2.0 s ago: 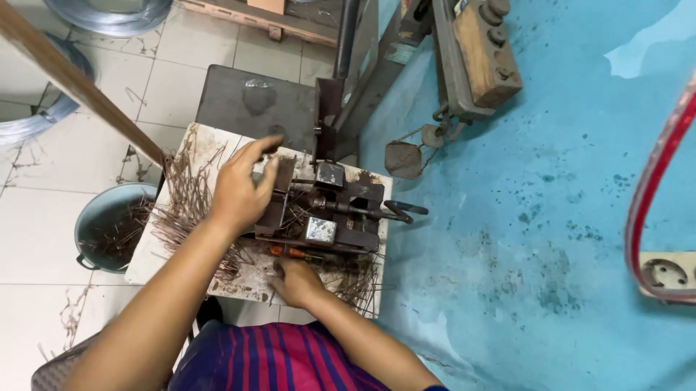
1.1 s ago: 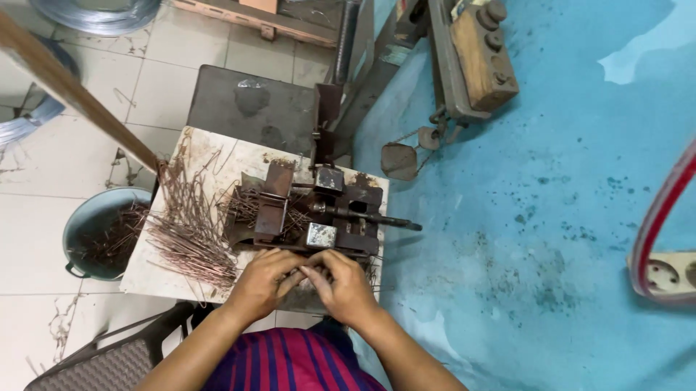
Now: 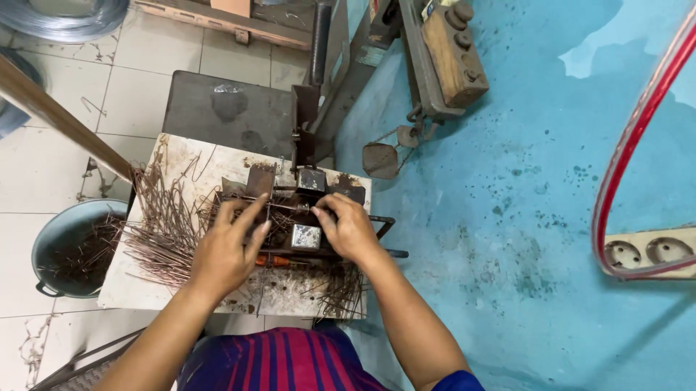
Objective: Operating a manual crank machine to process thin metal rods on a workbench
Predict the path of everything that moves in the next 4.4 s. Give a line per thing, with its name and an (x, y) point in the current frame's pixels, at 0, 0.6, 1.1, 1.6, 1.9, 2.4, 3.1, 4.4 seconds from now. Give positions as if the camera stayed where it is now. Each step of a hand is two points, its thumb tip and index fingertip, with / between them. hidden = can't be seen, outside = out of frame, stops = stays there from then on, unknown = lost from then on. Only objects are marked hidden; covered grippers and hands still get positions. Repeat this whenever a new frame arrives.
black metal crank handle: (383, 230) (383, 230) (383, 230) (384, 226) (382, 203) (384, 233) (379, 234) (377, 206)
hinged clamp lever with black grip: (314, 87) (314, 87) (314, 87) (314, 87) (314, 87) (314, 87) (314, 87) (316, 236)
left hand: (269, 225)/(267, 200) (284, 218)/(281, 207) (270, 227)/(274, 210) (271, 233)/(284, 196) (271, 233)/(287, 192) (271, 229)/(290, 187) (273, 231)/(295, 185) (343, 295)/(329, 294)
right hand: (319, 209)/(317, 209) (302, 223)/(298, 226) (388, 240)/(404, 228) (370, 231)/(369, 228) (375, 230)/(375, 198) (370, 231)/(368, 227) (366, 242)/(369, 240) (364, 201)/(366, 196)

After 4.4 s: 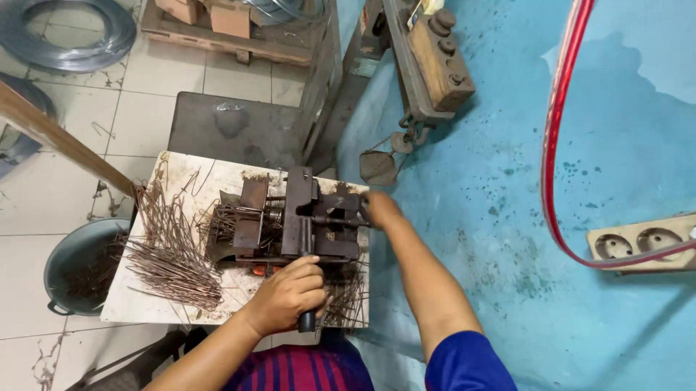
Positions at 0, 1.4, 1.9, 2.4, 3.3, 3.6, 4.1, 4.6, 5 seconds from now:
black metal crank handle: (364, 212) (364, 188) (361, 204) (357, 230) (381, 260) (377, 254) (372, 255) (354, 243) (354, 243)
hinged clamp lever with black grip: (306, 244) (307, 241) (305, 243) (306, 242) (304, 119) (301, 100) stops
left hand: (331, 301)/(317, 300) (330, 289)/(312, 297) (328, 290)/(309, 298) (328, 290)/(310, 298) (309, 131)/(294, 114) (283, 149)/(279, 106) (266, 227)/(274, 224) (176, 266)/(182, 252) (186, 313)/(191, 303)
right hand: (359, 207)/(360, 203) (374, 175)/(375, 163) (415, 258)/(407, 247) (365, 271)/(366, 272) (382, 285)/(388, 301) (368, 280)/(381, 280) (368, 283)/(379, 285) (232, 308)/(238, 291) (236, 302)/(239, 298)

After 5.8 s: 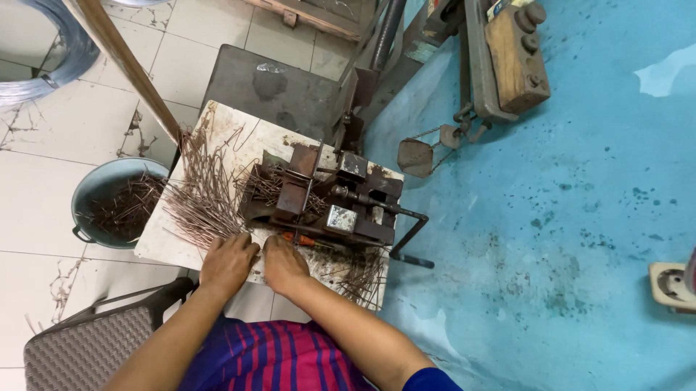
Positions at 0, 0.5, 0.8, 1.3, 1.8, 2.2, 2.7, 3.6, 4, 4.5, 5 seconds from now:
black metal crank handle: (409, 236) (409, 236) (409, 236) (409, 236) (409, 236) (409, 236) (409, 236) (426, 221) (432, 189) (407, 226) (433, 265)
thin copper-colored rod: hidden hidden hidden hidden (347, 229) (344, 195) (335, 190) hidden hidden hidden hidden
left hand: (254, 254)/(255, 251) (251, 255)/(257, 250) (256, 256)/(256, 243) (323, 246)/(320, 247) (329, 210)/(326, 223) (313, 200)/(311, 183) (329, 208)/(327, 187) (310, 201)/(317, 189) (310, 211)/(329, 176) (321, 213)/(332, 169) (412, 57)/(377, 22)
right hand: (269, 256)/(270, 252) (272, 261)/(277, 255) (273, 258)/(277, 254) (326, 260)/(329, 245) (377, 250)/(374, 248) (386, 202)/(383, 201) (366, 198)/(363, 197) (411, 224)/(413, 218) (409, 225)/(426, 186) (386, 260)/(398, 233) (418, 308)/(412, 294)

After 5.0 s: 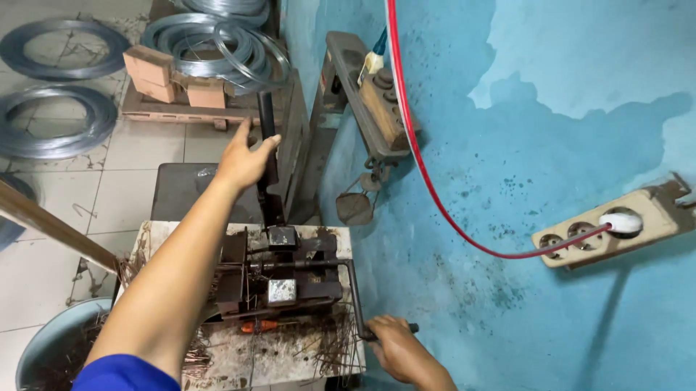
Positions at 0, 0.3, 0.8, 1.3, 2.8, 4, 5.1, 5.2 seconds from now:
black metal crank handle: (356, 298) (358, 240) (330, 253) (330, 208) (329, 210) (333, 245) (320, 254) (320, 254)
hinged clamp lever with black grip: (270, 163) (272, 166) (284, 278) (285, 277) (283, 276) (283, 275) (267, 154) (266, 152)
left hand: (277, 137)/(247, 119) (294, 149)/(285, 131) (307, 319)/(299, 321) (308, 313)/(295, 321) (306, 307)/(289, 321) (308, 311)/(292, 321) (259, 183)/(256, 154) (252, 192)/(252, 161)
right hand: (370, 344)/(363, 332) (386, 252)/(389, 236) (343, 271)/(344, 274) (366, 201)/(366, 185) (358, 195)/(363, 182) (352, 256)/(344, 258) (331, 316)/(346, 291) (314, 324)/(334, 321)

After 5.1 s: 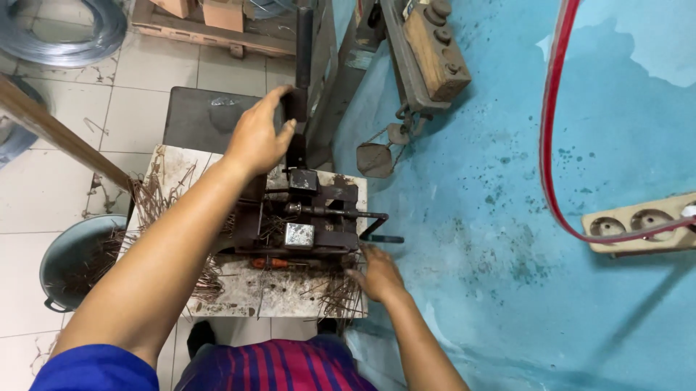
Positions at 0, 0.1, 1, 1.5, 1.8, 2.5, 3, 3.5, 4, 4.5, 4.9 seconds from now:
thin copper-colored rod: hidden hidden hidden (238, 274) (279, 275) (284, 263) (292, 249) (288, 225) (281, 206) (279, 204) (282, 215)
left hand: (290, 124)/(290, 88) (282, 133)/(285, 97) (200, 284)/(202, 271) (205, 281)/(201, 263) (290, 288)/(292, 265) (295, 249)/(290, 254) (291, 240)/(297, 247) (264, 206)/(272, 207) (235, 202)/(240, 196) (268, 229)/(268, 205) (269, 226)/(266, 220)
right hand: (346, 272)/(363, 248) (328, 277)/(348, 276) (216, 287)/(215, 279) (261, 281)/(268, 279) (287, 273)/(289, 272) (284, 280)/(277, 267) (297, 261)/(281, 267) (304, 239)/(297, 245) (328, 214)/(328, 213) (304, 205)/(303, 205) (268, 250)/(273, 245)

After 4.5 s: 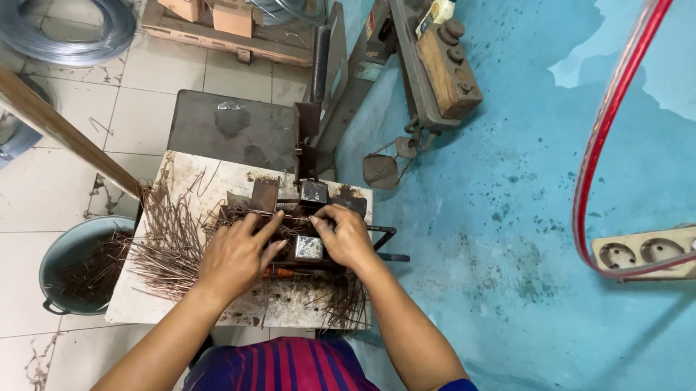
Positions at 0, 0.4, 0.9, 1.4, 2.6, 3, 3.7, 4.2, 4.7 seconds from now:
black metal crank handle: (384, 240) (384, 240) (387, 234) (378, 218) (419, 261) (383, 197) (393, 190) (392, 238) (374, 245)
hinged clamp lever with black grip: (315, 104) (315, 104) (315, 104) (315, 104) (322, 117) (319, 243) stops
left hand: (280, 242)/(281, 218) (279, 238)/(277, 231) (271, 230)/(278, 221) (272, 240)/(284, 209) (362, 92)/(353, 71) (344, 294)/(334, 295) (346, 294)/(328, 299) stops
right hand: (317, 219)/(315, 219) (280, 262)/(284, 257) (377, 250)/(382, 237) (374, 237)/(374, 206) (416, 295)/(414, 283) (386, 180)/(385, 163) (411, 172)/(422, 159) (417, 292)/(414, 279) (374, 297)/(371, 285)

